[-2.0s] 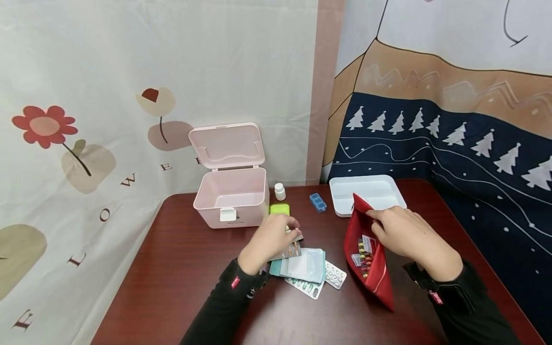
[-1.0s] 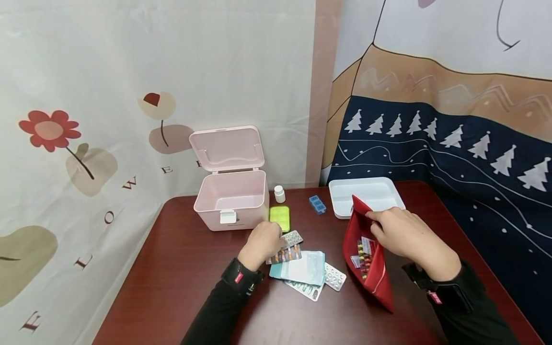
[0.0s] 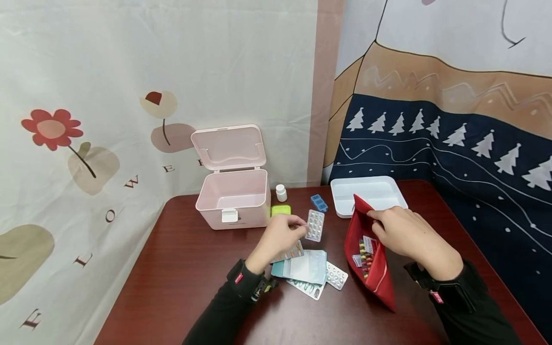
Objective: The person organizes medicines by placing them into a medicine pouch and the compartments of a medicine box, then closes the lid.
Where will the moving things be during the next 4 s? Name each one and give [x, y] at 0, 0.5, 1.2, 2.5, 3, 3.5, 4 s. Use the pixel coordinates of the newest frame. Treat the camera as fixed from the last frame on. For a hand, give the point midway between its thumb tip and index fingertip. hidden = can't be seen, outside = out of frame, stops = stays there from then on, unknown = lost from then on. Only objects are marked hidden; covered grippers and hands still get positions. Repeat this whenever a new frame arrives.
small silver blister pack: [315, 225] [353, 239] [367, 248] hidden hidden hidden hidden
left hand: [309, 231] [349, 243] [369, 256] [306, 232] [288, 245] [288, 254] [287, 244]

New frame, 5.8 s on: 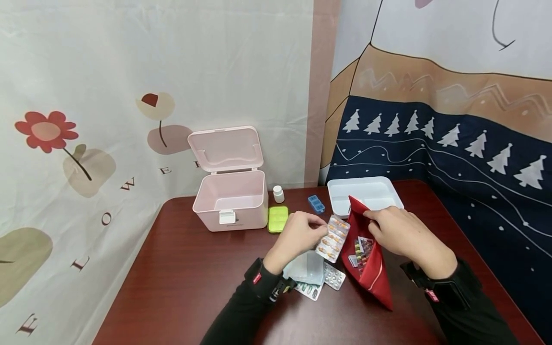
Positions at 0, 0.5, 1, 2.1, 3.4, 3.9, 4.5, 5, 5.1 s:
orange capsule blister pack: [333, 239] [358, 242] [361, 248] [365, 246] stops
white gauze packet: [304, 267] [304, 267] [304, 267] [304, 267] [304, 264] [304, 262] [309, 248] [329, 234] [335, 235]
left hand: [329, 230] [353, 234] [358, 239] [331, 238] [304, 258] [303, 252] [304, 240] [320, 229] [326, 229]

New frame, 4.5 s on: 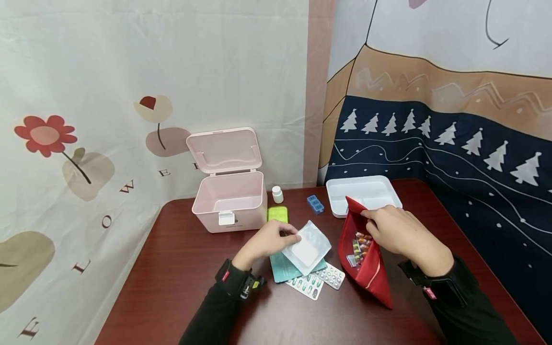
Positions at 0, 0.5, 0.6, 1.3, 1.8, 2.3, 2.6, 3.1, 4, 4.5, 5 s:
white gauze packet: [306, 247] [326, 233] [332, 234] [357, 232] stops
teal sachet: [289, 268] [289, 268] [289, 268] [289, 268] [289, 268] [289, 268] [289, 268] [289, 268] [289, 268] [296, 260] [295, 260]
left hand: [303, 240] [319, 229] [324, 229] [351, 230] [359, 230] [361, 231] [356, 231] [348, 228] [302, 247] [300, 257] [299, 257]

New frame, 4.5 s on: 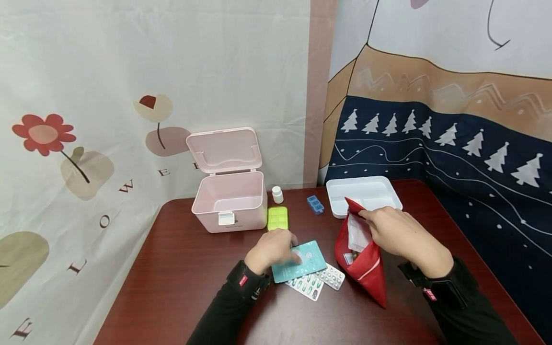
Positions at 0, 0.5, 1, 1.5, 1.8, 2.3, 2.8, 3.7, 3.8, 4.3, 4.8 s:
teal sachet: [298, 262] [298, 262] [297, 260] [294, 244] [302, 233] [324, 227] [336, 233] [337, 233] [340, 233] [354, 234] [353, 238]
left hand: [300, 257] [299, 257] [298, 256] [297, 238] [302, 226] [321, 220] [333, 224] [333, 223] [336, 224] [352, 236] [357, 236]

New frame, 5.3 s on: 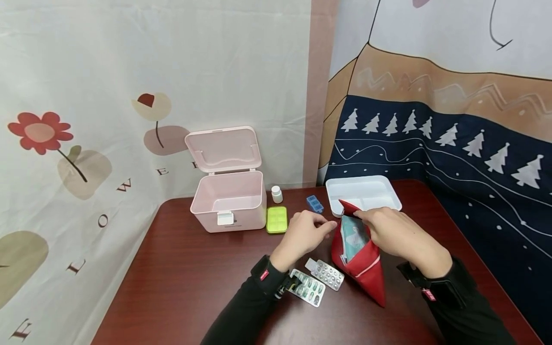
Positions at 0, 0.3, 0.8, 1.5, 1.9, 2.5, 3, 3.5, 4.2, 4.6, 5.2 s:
silver blister pack of round tablets: [328, 274] [328, 274] [328, 274] [324, 267] [316, 256] [315, 234] [320, 223] [339, 227] [360, 245] [360, 251] hidden
left hand: [337, 228] [323, 232] [326, 264] [322, 264] [314, 252] [310, 234] [314, 225] [335, 228] [357, 249] [360, 254] [344, 244]

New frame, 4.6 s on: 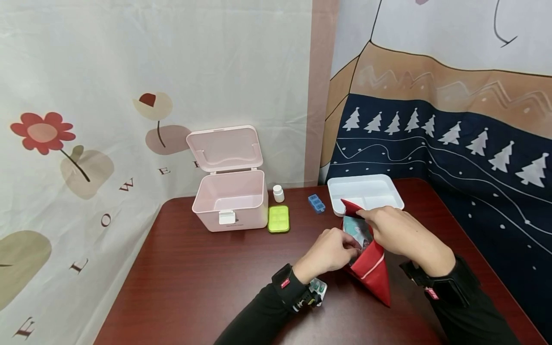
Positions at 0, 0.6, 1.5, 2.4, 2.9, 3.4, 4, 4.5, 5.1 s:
white wrapped bandage strip: [319, 263] [319, 263] [320, 262] [313, 254] [333, 236] [349, 232] [361, 233] [361, 238] [360, 241]
left hand: [362, 254] [345, 243] [314, 266] [307, 255] [330, 239] [347, 237] [360, 238] [357, 241] [324, 250]

